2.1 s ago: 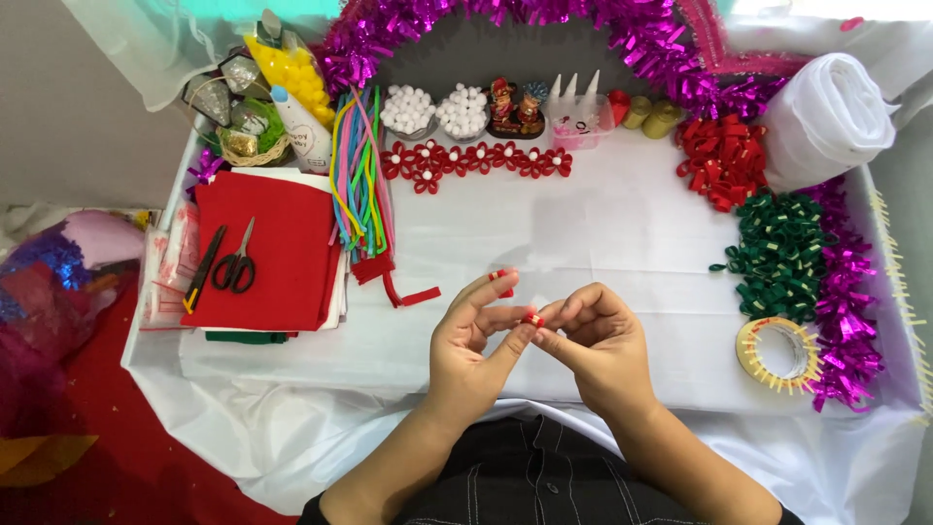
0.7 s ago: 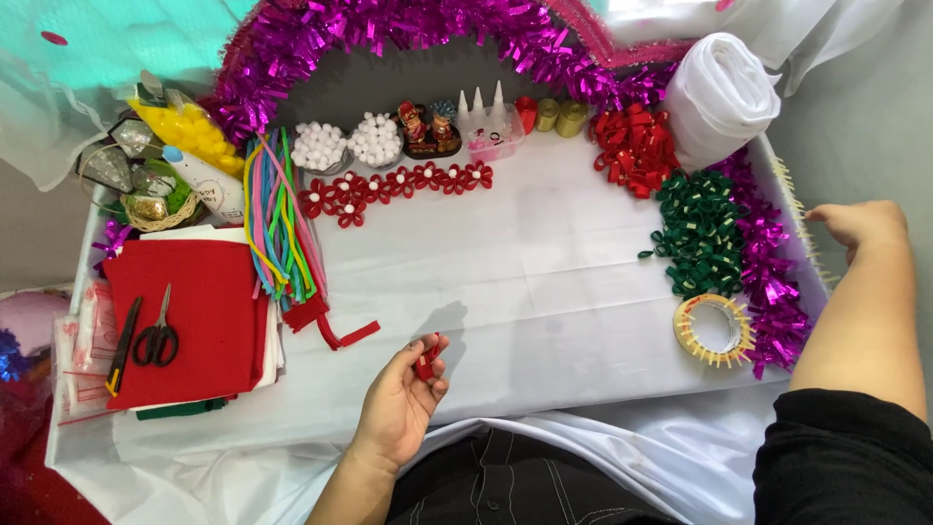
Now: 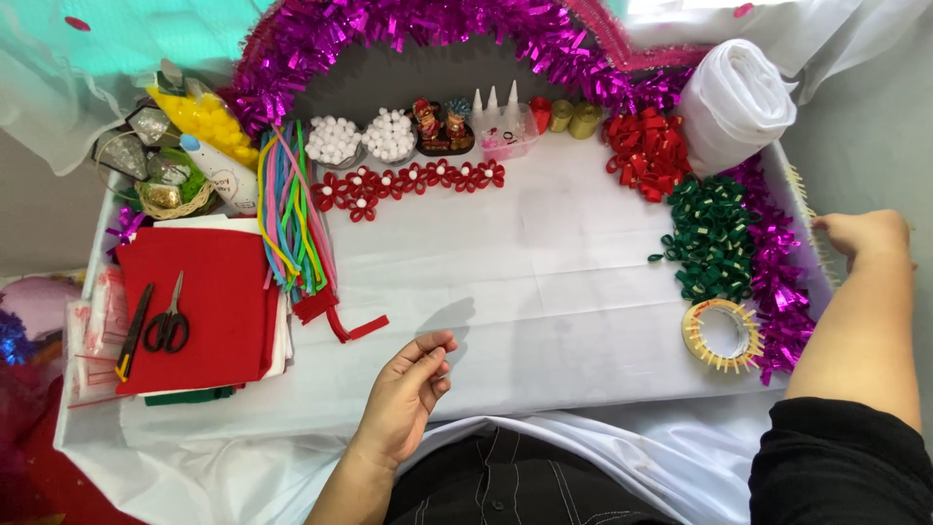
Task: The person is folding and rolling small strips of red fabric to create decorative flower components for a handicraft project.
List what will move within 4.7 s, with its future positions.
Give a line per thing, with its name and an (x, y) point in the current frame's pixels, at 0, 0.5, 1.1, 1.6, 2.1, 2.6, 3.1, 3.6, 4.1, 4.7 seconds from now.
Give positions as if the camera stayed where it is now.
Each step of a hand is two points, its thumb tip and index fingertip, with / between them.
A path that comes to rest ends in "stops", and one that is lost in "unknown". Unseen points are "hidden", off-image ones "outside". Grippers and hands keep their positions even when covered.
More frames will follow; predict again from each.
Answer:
red fabric petal cluster: hidden hidden (447, 338) hidden hidden hidden hidden hidden hidden (467, 342)
small red fabric loop: hidden hidden (436, 350) (430, 362) stops
small piece of tape: hidden (823, 194) (489, 330) (477, 346) (471, 363) (466, 372) (462, 375) (459, 381) (472, 382) (488, 362)
left hand: (440, 354)/(450, 337) (436, 352)/(443, 328) (481, 342)/(482, 326) (473, 346)/(470, 338) (465, 364)/(463, 362) (461, 371)/(456, 371) (463, 373)/(455, 371) (460, 378)/(450, 378) (472, 385)/(460, 369) (465, 348)/(464, 340)
right hand: (806, 220)/(843, 250) (834, 178)/(840, 191) (504, 339)/(499, 326) (482, 352)/(483, 335) (472, 365)/(478, 351) (471, 379)/(473, 371) (468, 387)/(467, 376) (458, 396)/(462, 384) (468, 383)/(475, 388) (490, 361)/(493, 363)

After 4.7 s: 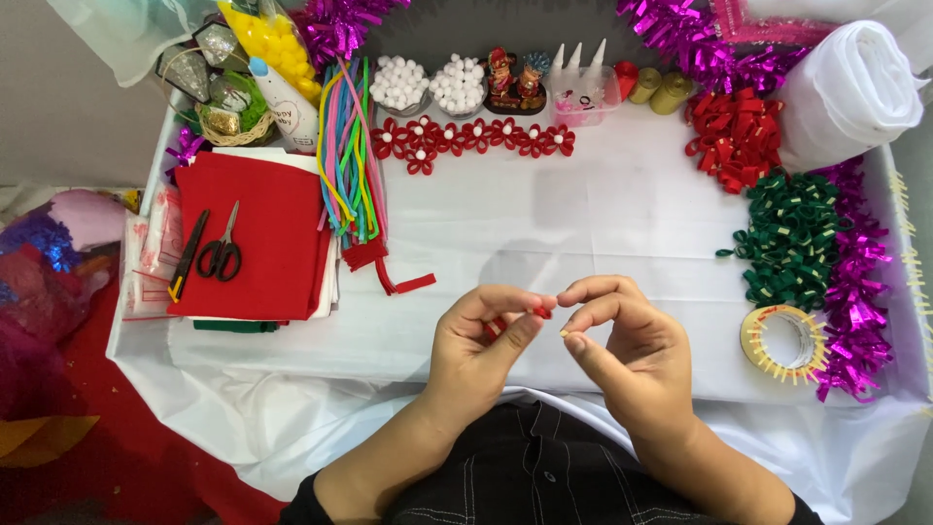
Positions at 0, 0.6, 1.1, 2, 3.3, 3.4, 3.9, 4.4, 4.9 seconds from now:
red fabric petal cluster: (542, 311) (557, 328) (561, 326) (560, 339) (547, 313) (559, 303) (580, 299) (554, 339) (557, 342)
small red fabric loop: (494, 327) (491, 347) (492, 351) (489, 346) (522, 295) (520, 290) (538, 297) (552, 315) (556, 323)
left hand: (539, 316)/(540, 308) (553, 342)/(545, 326) (553, 341)/(550, 340) (553, 345)/(545, 321) (502, 290)/(505, 275) (501, 286)/(502, 272) (529, 298)/(512, 286) (541, 322)/(527, 318) (545, 335)/(528, 337)
right hand: (567, 334)/(570, 336) (561, 341)/(567, 336) (560, 340)/(569, 340) (558, 345)/(575, 351) (547, 310)/(556, 311) (565, 300)/(572, 298) (586, 311)/(595, 294) (561, 346)/(567, 337) (562, 350)/(568, 342)

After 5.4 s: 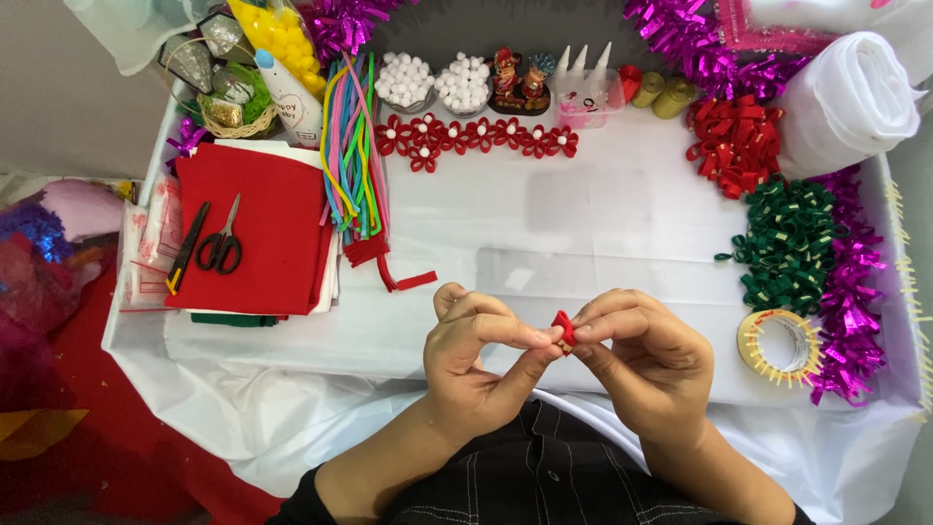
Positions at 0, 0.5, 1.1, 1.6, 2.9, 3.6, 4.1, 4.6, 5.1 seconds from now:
red fabric petal cluster: (566, 337) (562, 341) (564, 352) (562, 339) (565, 354) (560, 354) (560, 347) (551, 273) (551, 285)
left hand: (561, 347)/(546, 342) (560, 356)/(539, 348) (563, 364)/(536, 320) (557, 336)/(552, 316) (557, 348)/(559, 328) (551, 349)/(550, 319) (548, 331)/(546, 317) (419, 286)/(413, 269) (418, 282)/(415, 273)
right hand: (574, 344)/(577, 338) (570, 345)/(565, 328) (573, 345)/(568, 339) (589, 335)/(569, 322) (557, 366)/(581, 340) (592, 345)/(585, 339) (548, 360)/(567, 327) (552, 279)/(560, 271) (544, 291)/(561, 263)

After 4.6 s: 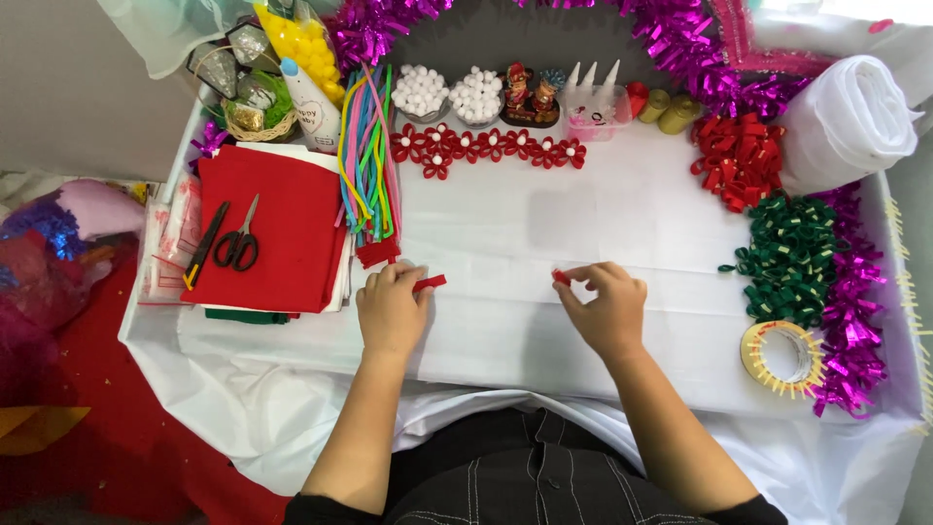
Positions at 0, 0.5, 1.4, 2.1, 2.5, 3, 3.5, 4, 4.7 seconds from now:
red fabric strip: (429, 283) (432, 280) (562, 288) (557, 317) (554, 316) (552, 322) (553, 329) (555, 310) (527, 301)
left hand: (429, 290)/(422, 273) (427, 286)/(424, 278) (543, 302)/(525, 266) (560, 331)/(549, 278) (552, 327)/(531, 281) (551, 332)/(532, 281) (551, 334)/(533, 280) (561, 323)/(556, 297) (528, 308)/(525, 298)
right hand: (559, 286)/(567, 278) (551, 298)/(568, 271) (561, 295)/(566, 291) (557, 331)/(569, 326) (566, 319)/(593, 314) (560, 320)/(603, 311) (567, 324)/(595, 305) (566, 313)/(598, 308) (850, 324)/(861, 311)

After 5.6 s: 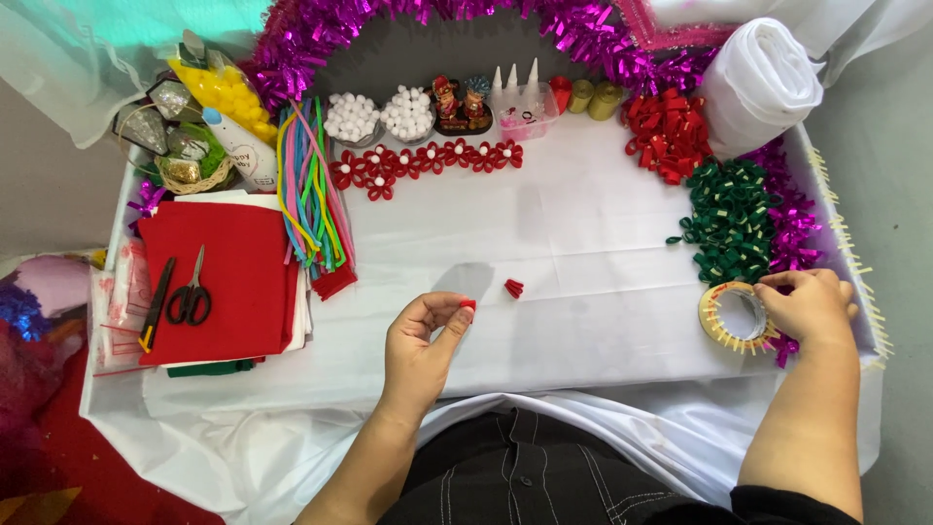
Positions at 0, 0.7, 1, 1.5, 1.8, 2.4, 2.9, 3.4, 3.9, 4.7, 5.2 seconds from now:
red fabric strip: (466, 303) (459, 302) (454, 299) (454, 299) (492, 297) (499, 318) (499, 315) (500, 320) (483, 335) (479, 347) (483, 347)
roll of yellowish tape: (738, 315) (732, 309) (718, 305) (705, 309) stops
small piece of tape: hidden hidden (750, 277) (761, 267) (599, 289) (522, 316) (523, 309) (519, 321) (512, 336) (498, 344) (496, 341)
left hand: (470, 311)/(466, 303) (462, 308)/(458, 300) (459, 306)/(454, 295) (459, 306)/(455, 297) (494, 305)/(488, 285) (516, 321)/(504, 298) (519, 320)/(507, 297) (517, 324)/(505, 299) (505, 333)/(494, 315) (500, 343)/(482, 346) (501, 346)/(477, 353)
right hand: (758, 284)/(759, 285) (763, 278)/(764, 279) (759, 279)/(760, 276) (750, 261)/(756, 261) (609, 295)/(609, 287) (521, 323)/(527, 317) (520, 313)/(531, 307) (528, 313)/(557, 304) (514, 337)/(518, 336) (517, 342)/(510, 351) (511, 347)/(507, 346)

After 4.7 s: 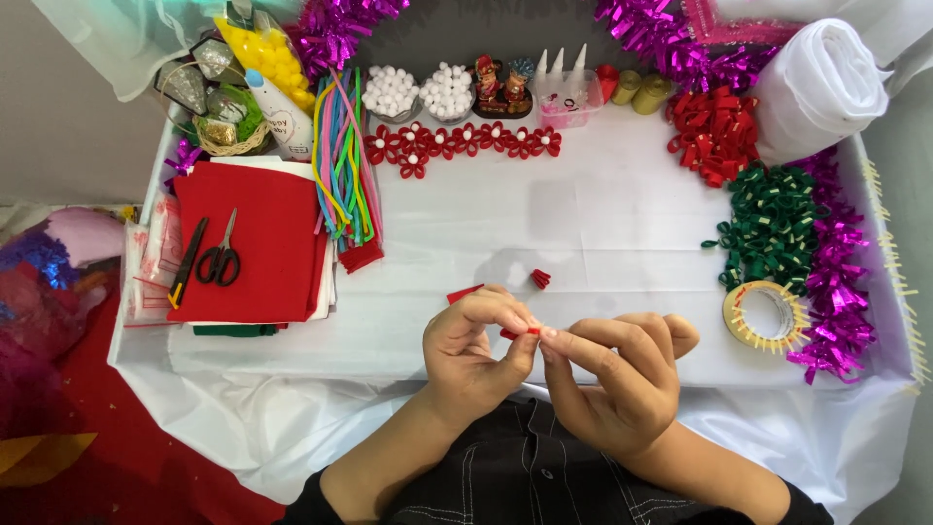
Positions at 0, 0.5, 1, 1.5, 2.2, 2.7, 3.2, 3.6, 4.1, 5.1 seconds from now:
red fabric strip: (520, 332) (524, 332) (534, 338) (530, 337) (528, 318) (499, 284) (451, 275) stops
red fabric strip: (465, 293) (465, 293) (465, 293) (465, 293) (465, 293) (465, 293) (465, 293) (471, 297) (511, 319) (508, 296)
left hand: (536, 330)/(519, 332) (537, 334)/(513, 339) (540, 338)/(513, 342) (541, 337)/(520, 323) (546, 333)/(537, 284) (506, 291)/(502, 277) (445, 280)/(446, 267) (471, 300)/(473, 298) (526, 310)/(514, 291) (432, 269)/(432, 245)
right hand: (554, 331)/(547, 339) (548, 336)/(546, 334) (557, 341)/(551, 341) (562, 337)/(551, 340) (549, 315)/(551, 322) (597, 281)/(603, 264) (677, 288)/(686, 281) (675, 290)/(684, 282) (518, 303)/(526, 291) (539, 289)/(553, 265)

